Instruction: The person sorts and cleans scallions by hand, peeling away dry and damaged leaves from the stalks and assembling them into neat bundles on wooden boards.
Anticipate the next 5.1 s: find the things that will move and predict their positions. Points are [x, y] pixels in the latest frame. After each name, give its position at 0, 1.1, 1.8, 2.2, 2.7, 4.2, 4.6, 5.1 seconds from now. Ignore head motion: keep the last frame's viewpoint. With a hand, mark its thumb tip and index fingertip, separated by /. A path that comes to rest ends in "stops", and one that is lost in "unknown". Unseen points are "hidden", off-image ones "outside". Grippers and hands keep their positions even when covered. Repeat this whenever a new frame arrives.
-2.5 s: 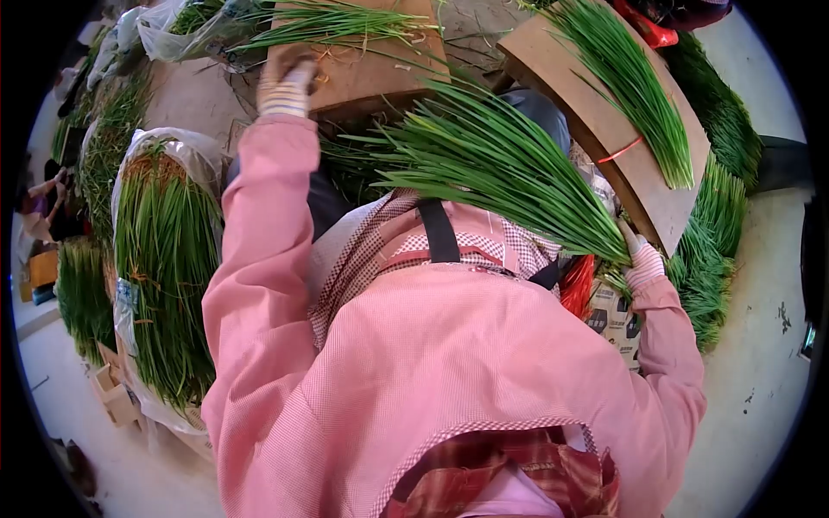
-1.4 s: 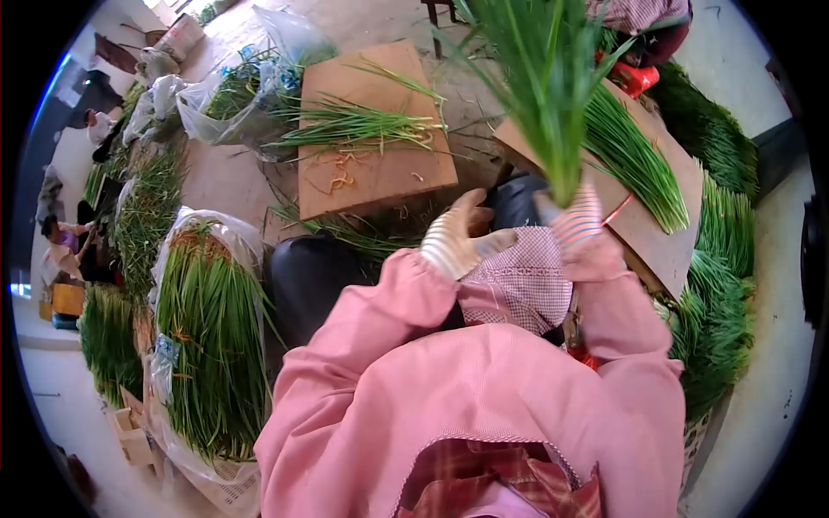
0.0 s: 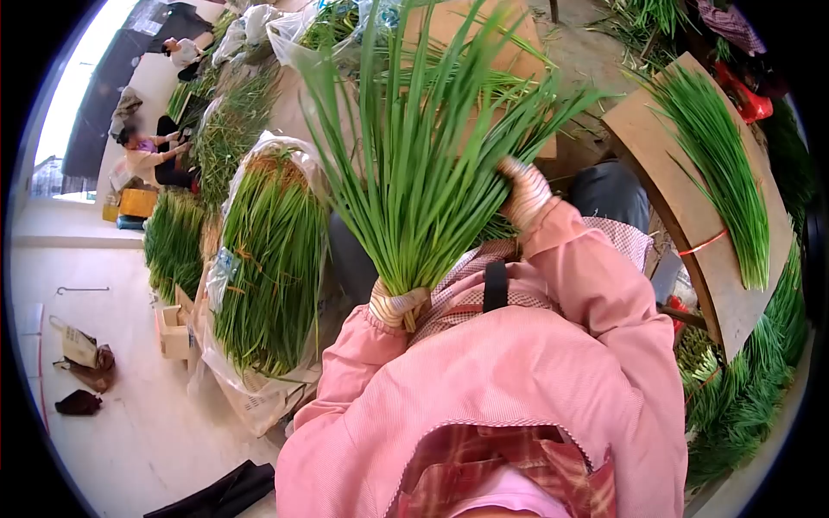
large bunch of green scallions: [414, 181] [442, 180] [430, 190] [437, 187] [432, 196] [440, 192] [443, 184] [437, 190]
left hand: [427, 295]/[418, 255] [449, 297]/[446, 242] [442, 296]/[449, 245] [445, 302]/[447, 250] [441, 305]/[440, 257] [449, 289]/[441, 245] [451, 282]/[442, 240] [453, 281]/[446, 236]
right hand: [499, 154]/[486, 147] [452, 240]/[442, 214] [458, 242]/[451, 224] [467, 204]/[461, 173] [469, 206]/[473, 191] [484, 193]/[475, 169] [494, 189]/[498, 165] [486, 198]/[474, 181]

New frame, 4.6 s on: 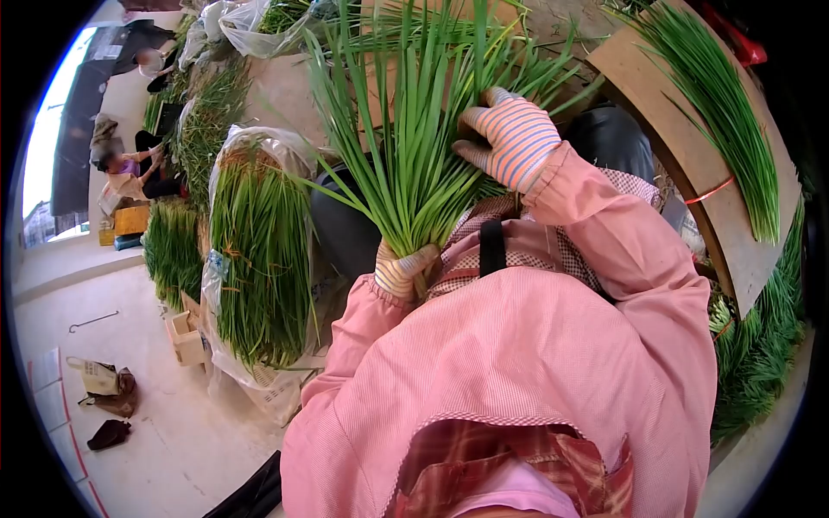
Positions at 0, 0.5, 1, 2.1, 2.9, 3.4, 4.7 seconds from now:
large bunch of green scallions: [412, 149] [407, 157] [398, 145] [416, 86] [388, 130] [694, 48] [707, 84]
left hand: [436, 253]/[421, 209] [438, 253]/[424, 204] [426, 240]/[409, 203] [466, 128]/[465, 121] [410, 128]/[426, 114] outside [699, 224]/[710, 208]
right hand: [468, 148]/[470, 121] [461, 158]/[444, 141] [438, 150]/[434, 133] [439, 141]/[453, 117] [509, 211]/[512, 135] [759, 192]/[772, 154] [757, 235]/[783, 206]

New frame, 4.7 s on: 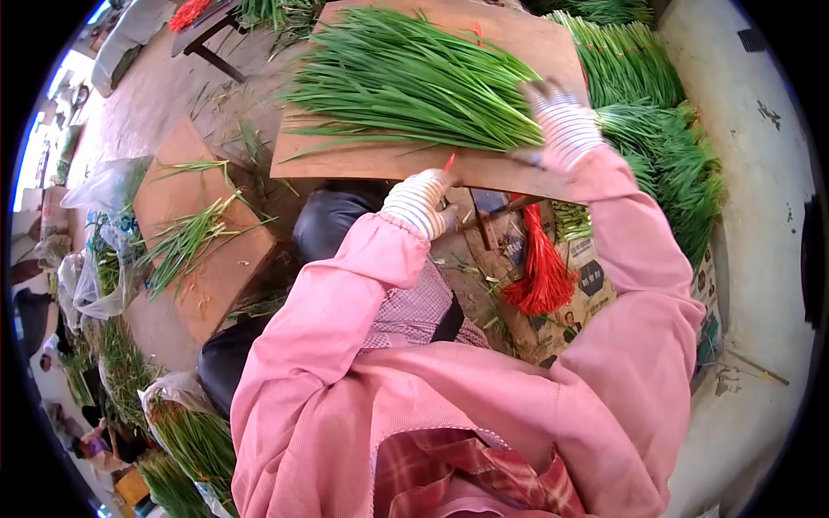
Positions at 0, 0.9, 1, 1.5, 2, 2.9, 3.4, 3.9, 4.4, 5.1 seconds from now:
small handful of scallions: [192, 236] [192, 236] [192, 236] [192, 236] [192, 236] [186, 238] [177, 248] [178, 270] [212, 298] [214, 308]
left hand: [452, 208]/[454, 182] [286, 311]/[285, 295] [281, 321]/[279, 306] [252, 327]/[250, 313] [245, 313]/[247, 309] [183, 337]/[185, 332] [177, 341]/[180, 338] [200, 324]/[200, 325] [219, 303]/[225, 311] [219, 311]/[221, 313]
right hand: [524, 145]/[527, 86] [398, 112]/[381, 80] [275, 156]/[261, 141] [192, 200]/[191, 192] [259, 318]/[261, 312] [218, 212]/[218, 200] [211, 215]/[213, 204] [223, 256]/[209, 251] [263, 308]/[247, 311] [240, 301]/[242, 300]

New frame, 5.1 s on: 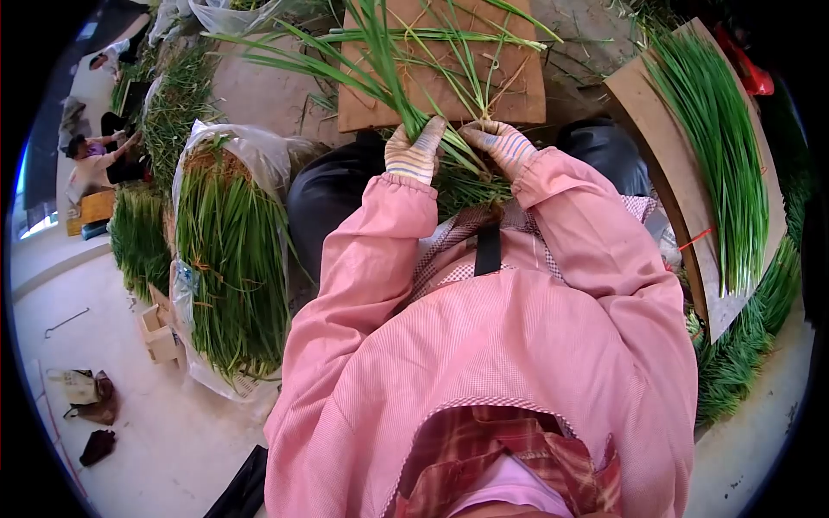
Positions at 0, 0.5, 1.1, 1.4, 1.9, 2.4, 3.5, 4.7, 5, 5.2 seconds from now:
small handful of scallions: [404, 106] [325, 100] [411, 90] [419, 97] [391, 110] [399, 101] [308, 121] [388, 108] [409, 92] [370, 91]
thin yellow-green scallion stalk: [521, 13] [521, 13] [521, 13] [521, 13] [521, 13] [521, 13] outside hidden hidden hidden
left hand: [441, 119]/[433, 122] [362, 90]/[354, 96] [422, 113]/[424, 123] [457, 125]/[448, 128] [430, 129]/[422, 134] [444, 135]/[435, 140] [315, 104]/[325, 100] [421, 113]/[436, 107] [457, 118]/[474, 113] [442, 117]/[448, 109]
right hand: [465, 132]/[459, 131] [496, 162]/[508, 153] [479, 136]/[477, 142] [472, 139]/[467, 140] [466, 161]/[469, 161] [466, 171]/[464, 159] [463, 2]/outside [545, 147]/[519, 123] [562, 129]/[537, 114] [534, 187]/[529, 172]

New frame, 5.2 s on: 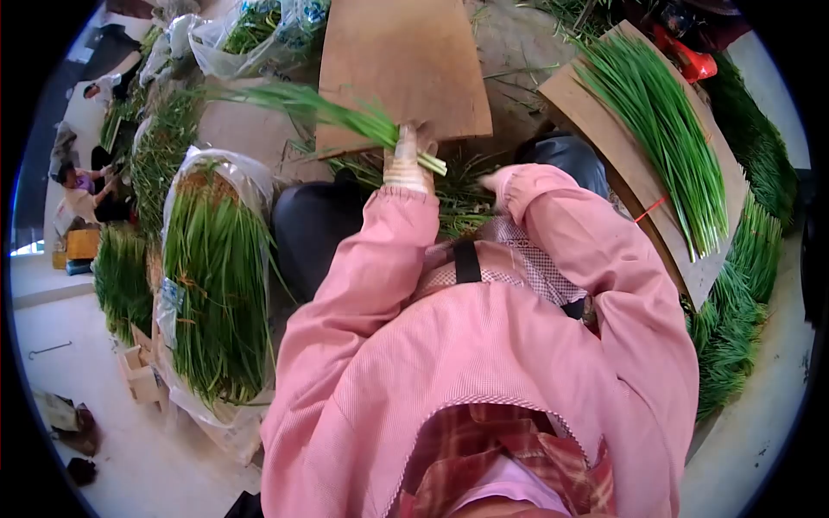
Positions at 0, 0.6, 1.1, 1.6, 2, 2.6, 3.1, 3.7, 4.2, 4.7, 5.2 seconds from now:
small handful of scallions: [343, 119] [451, 159] [682, 163] hidden hidden hidden hidden hidden hidden hidden hidden
white plastic bag of scallions: [218, 278] [218, 278] [218, 278] [218, 278] [218, 278] [212, 284] [198, 275] [218, 274] stops
clump of dry brown leaves: hidden hidden hidden hidden [201, 183] [201, 183] [201, 183] [201, 183] [202, 175] [200, 129] [327, 100]
left hand: [401, 129]/[407, 125] [449, 124]/[460, 121] [463, 11]/[471, 13] [519, 204]/[525, 177] [316, 212]/[291, 187] [259, 261]/[217, 242] [195, 220]/[163, 218] [206, 222]/[175, 224] stops
right hand: [487, 185]/[482, 175] [529, 220]/[529, 208] [724, 215]/[727, 204] [472, 177]/[464, 162] [315, 159]/[310, 153] [232, 192]/[242, 156] [200, 186]/[195, 158] [206, 164]/[204, 161] [208, 161]/[200, 154] [208, 103]/[209, 94] [352, 63]/[350, 63]

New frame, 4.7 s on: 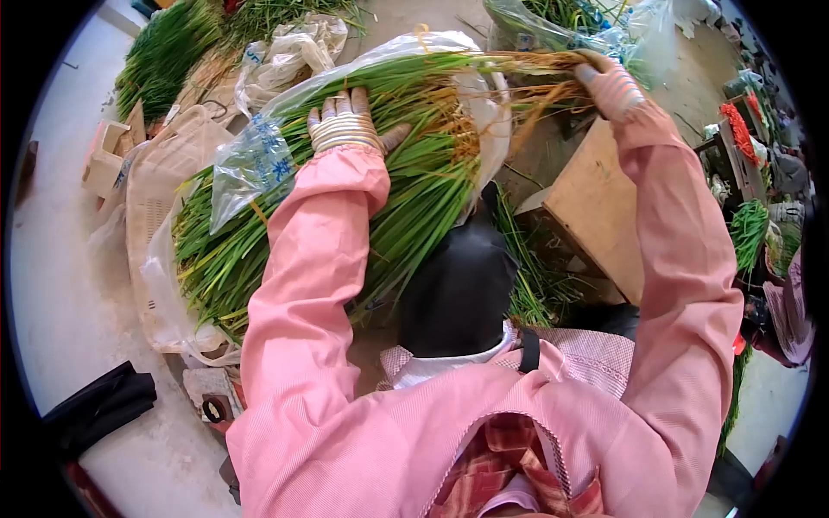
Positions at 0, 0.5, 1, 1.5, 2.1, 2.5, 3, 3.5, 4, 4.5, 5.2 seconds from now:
white plastic bag of scallions: [343, 181] [343, 181] [343, 181] [341, 184] [331, 178] [343, 176] [320, 187] [325, 182] [320, 176] [327, 183] [327, 183]
clump of dry brown leaves: [551, 78] [696, 316] hidden hidden hidden hidden hidden hidden hidden hidden hidden
bunch of untrimmed scallions: hidden hidden hidden hidden hidden hidden [427, 190] [427, 190] [400, 160] [384, 129] [440, 228]
left hand: [402, 131]/[356, 86] [403, 131]/[359, 88] [445, 237]/[434, 178] [429, 234]/[428, 183] [424, 220]/[410, 166] [422, 215]/[408, 164] [430, 217]/[411, 162] [421, 234]/[420, 164] [385, 199]/[376, 154] [394, 168]/[385, 136] [429, 246]/[423, 207]
right hand: [571, 65]/[567, 51] [714, 312]/[704, 288] [502, 182]/[517, 178] [504, 168]/[510, 169] [487, 139]/[490, 132] [505, 150]/[498, 146] [475, 175]/[478, 169] [488, 188]/[490, 180] [495, 189]/[496, 177] [539, 184]/[536, 173] [528, 153]/[499, 137]

